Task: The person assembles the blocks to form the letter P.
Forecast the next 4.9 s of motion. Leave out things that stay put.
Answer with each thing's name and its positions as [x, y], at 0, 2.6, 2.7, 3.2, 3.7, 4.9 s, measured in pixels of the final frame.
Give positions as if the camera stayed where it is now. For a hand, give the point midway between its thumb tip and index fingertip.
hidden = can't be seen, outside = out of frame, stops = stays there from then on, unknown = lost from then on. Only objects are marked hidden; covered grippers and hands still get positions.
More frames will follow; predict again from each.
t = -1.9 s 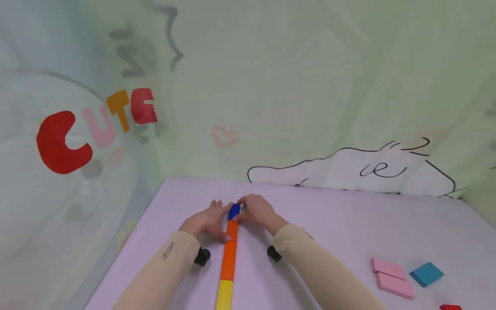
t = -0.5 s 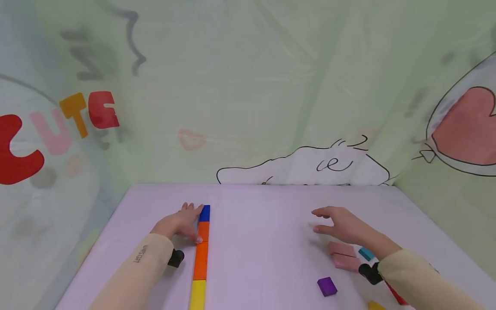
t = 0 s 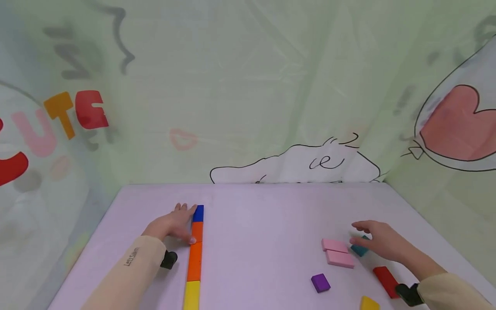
teal block: [360, 248] hidden [318, 223] [292, 222] [263, 220] [251, 217]

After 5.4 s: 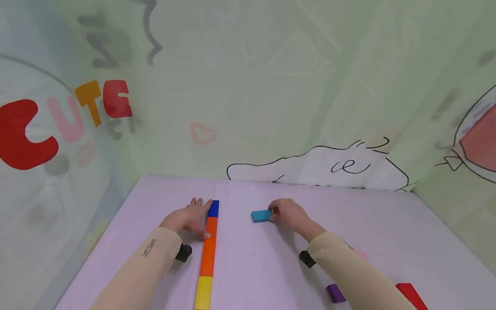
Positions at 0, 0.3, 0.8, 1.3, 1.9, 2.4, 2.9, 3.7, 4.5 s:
teal block: [261, 216] [254, 213] [243, 211] [235, 208] [231, 207] stops
right hand: [281, 214] [273, 213] [263, 210] [254, 206] [250, 205] stops

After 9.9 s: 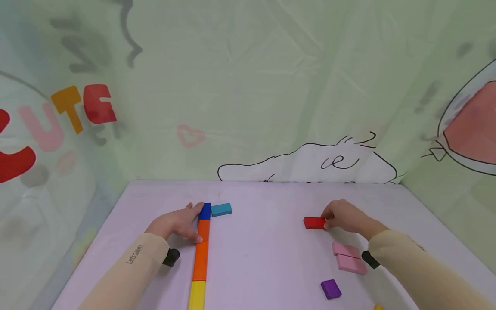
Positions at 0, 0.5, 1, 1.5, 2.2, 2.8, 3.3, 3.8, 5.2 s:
red block: [315, 223] [294, 221] [277, 220] [262, 217] [248, 212] [244, 210] stops
right hand: [335, 224] [314, 221] [296, 219] [281, 217] [267, 213] [263, 211] stops

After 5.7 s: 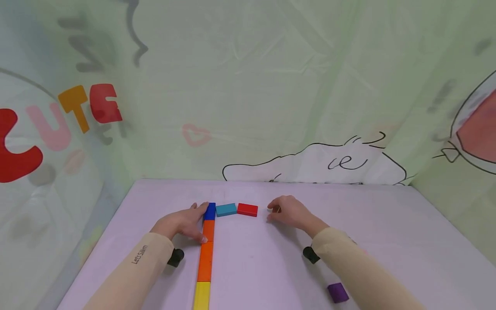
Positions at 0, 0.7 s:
right hand: [279, 214] [309, 221]

